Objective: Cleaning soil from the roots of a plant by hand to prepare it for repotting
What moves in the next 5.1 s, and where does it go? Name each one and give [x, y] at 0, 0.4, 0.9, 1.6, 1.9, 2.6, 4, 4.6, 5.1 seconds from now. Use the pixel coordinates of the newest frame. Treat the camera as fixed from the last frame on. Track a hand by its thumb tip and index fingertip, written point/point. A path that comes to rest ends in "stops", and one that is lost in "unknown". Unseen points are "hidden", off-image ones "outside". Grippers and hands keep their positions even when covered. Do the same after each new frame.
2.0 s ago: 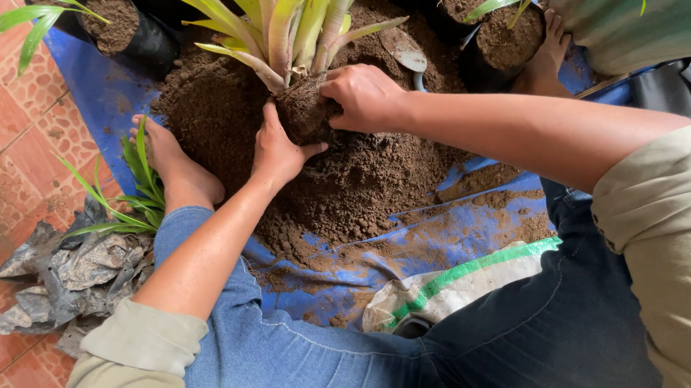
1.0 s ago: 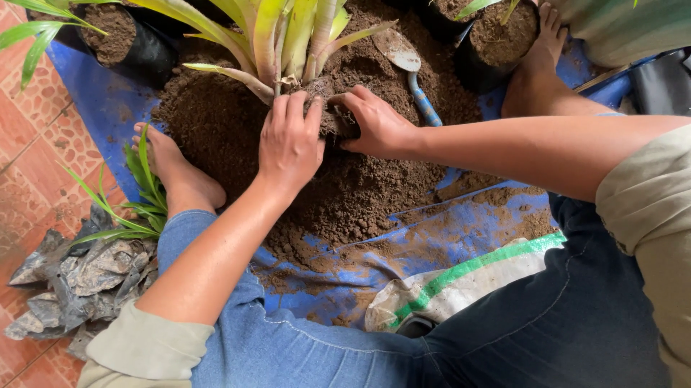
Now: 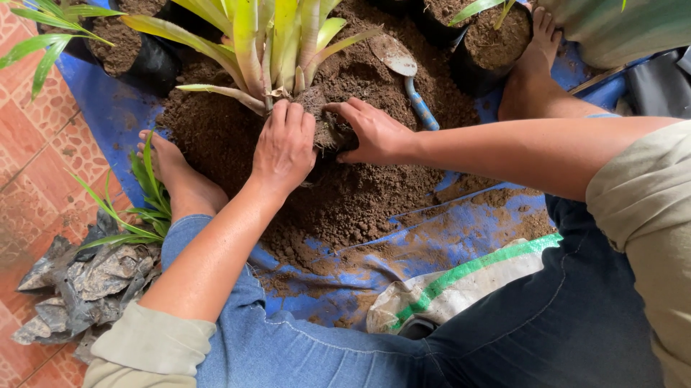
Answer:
green-leaved bromeliad plant with root ball: [283, 80] [279, 79] [274, 80] [249, 79] [245, 82] [248, 81] stops
left hand: [298, 132]/[306, 125] [287, 138]/[298, 130] [311, 125]/[332, 117] [280, 116]/[290, 109] [282, 121]/[290, 112] [315, 123]/[319, 116] [288, 103]/[288, 106] [291, 106]/[275, 102] [277, 142]/[274, 127]
right hand: [341, 161]/[328, 106] [342, 156]/[342, 132] [343, 140]/[346, 131] [322, 132]/[322, 114] [323, 133]/[321, 117] [320, 127]/[328, 125] [323, 130]/[322, 131] [327, 133]/[339, 137] [310, 129]/[318, 121]

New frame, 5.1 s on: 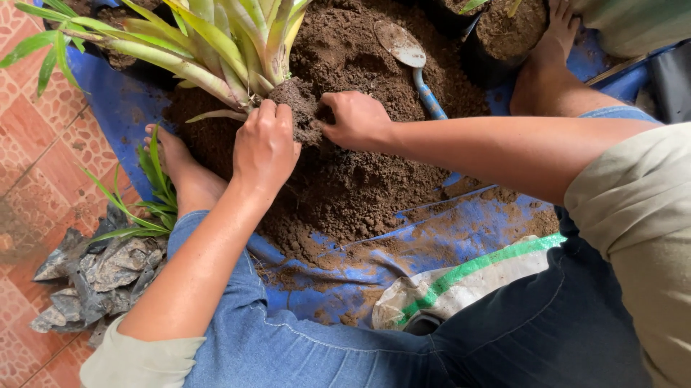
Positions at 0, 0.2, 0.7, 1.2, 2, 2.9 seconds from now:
dark clump of roots and soil: hidden hidden hidden hidden [383, 134] [372, 25]
left hand: [285, 136]/[282, 121] [275, 134]/[278, 115] [259, 133]/[267, 110] [261, 131]/[269, 110] [265, 132]/[268, 112] [259, 135]/[265, 111]
right hand: [319, 123]/[327, 114] [320, 121]/[326, 117] [323, 123]/[333, 131] [331, 134]/[342, 135] [377, 143]/[391, 147] [357, 35]/[357, 22]

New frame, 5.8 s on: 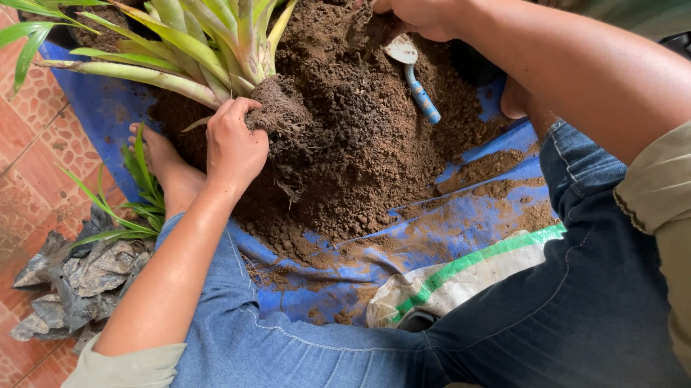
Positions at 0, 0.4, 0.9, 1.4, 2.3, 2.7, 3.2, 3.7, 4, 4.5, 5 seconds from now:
dark clump of roots and soil: [373, 32] [373, 34] [364, 61] hidden hidden hidden hidden hidden hidden hidden hidden
left hand: [249, 133]/[256, 110] [249, 133]/[256, 109] [249, 133]/[256, 110] [253, 134]/[259, 111] [265, 121]/[260, 111] [268, 118]/[260, 111] [268, 122]/[263, 114] [272, 120]/[266, 110] [275, 121]/[268, 111] [274, 121]/[268, 111] [270, 124]/[264, 112]
right hand: [372, 1]/[371, 11] [373, 5]/[373, 22] [359, 44]/[352, 50] [362, 14]/[359, 20] [302, 156]/[269, 71] [302, 137]/[270, 72] [300, 128]/[265, 80] [299, 155]/[299, 83] [321, 136]/[301, 95] [326, 135]/[328, 105] [304, 129]/[302, 92]

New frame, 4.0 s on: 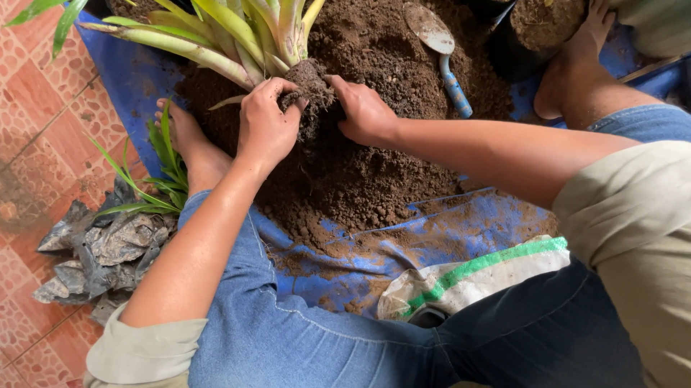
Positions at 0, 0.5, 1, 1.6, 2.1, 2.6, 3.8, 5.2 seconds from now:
green-leaved bromeliad plant with root ball: [274, 54] [272, 53] [273, 52] [273, 51] [276, 48] [278, 53] [286, 62] [290, 52]
left hand: [303, 104]/[296, 93] [302, 104]/[295, 94] [297, 106]/[292, 94] [317, 129]/[303, 89] [329, 116]/[298, 83] [320, 115]/[289, 81] [324, 133]/[300, 87] [313, 123]/[294, 76]
right hand: [345, 123]/[329, 80] [351, 122]/[355, 91] [329, 115]/[329, 78] [346, 113]/[326, 73] [333, 110]/[334, 92] [333, 118]/[332, 100] [339, 129]/[338, 112] [323, 128]/[333, 96]

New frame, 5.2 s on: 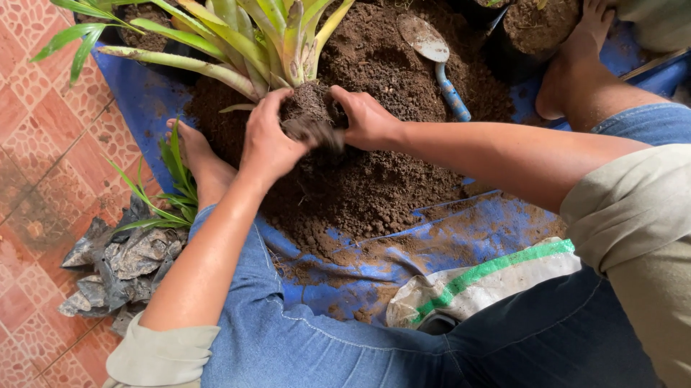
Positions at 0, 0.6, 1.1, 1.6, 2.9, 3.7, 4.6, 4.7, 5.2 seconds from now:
green-leaved bromeliad plant with root ball: [286, 69] [284, 53] [295, 48] [319, 35] [316, 45] [331, 58] [333, 67] stops
left hand: [312, 137]/[291, 92] [302, 128]/[278, 72] [287, 114]/[298, 62] [332, 126]/[315, 51] [328, 122]/[292, 70] [332, 136]/[304, 102] [341, 136]/[305, 99] [337, 143]/[304, 99] [334, 147]/[305, 98]
right hand: [322, 140]/[331, 108] [328, 119]/[324, 97] [301, 95]/[296, 77] [339, 58]/[350, 16] [329, 79]/[339, 40] [363, 118]/[344, 62] [375, 97]/[352, 69] [376, 100]/[352, 70] [375, 97]/[361, 76]

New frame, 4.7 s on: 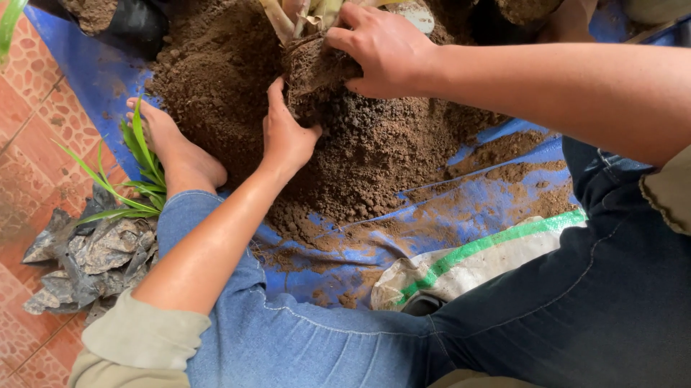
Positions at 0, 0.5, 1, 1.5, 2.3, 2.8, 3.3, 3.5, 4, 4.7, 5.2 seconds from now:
left hand: [320, 124]/[284, 77] [317, 128]/[285, 76] [291, 124]/[289, 77] [311, 123]/[286, 81] [296, 127]/[288, 81] [275, 131]/[277, 114] [259, 133]/[273, 107] [271, 120]/[272, 107] [316, 120]/[277, 72] [308, 104]/[297, 72] [310, 106]/[293, 75]
right hand: [360, 77]/[334, 44] [359, 74]/[344, 52] [357, 73]/[343, 53] [358, 74]/[347, 57] [361, 77]/[345, 56] [361, 79]/[346, 56] [362, 79]/[348, 57] [363, 80]/[350, 59] [361, 78]/[346, 55] [344, 75]/[354, 53] [347, 76]/[352, 53]

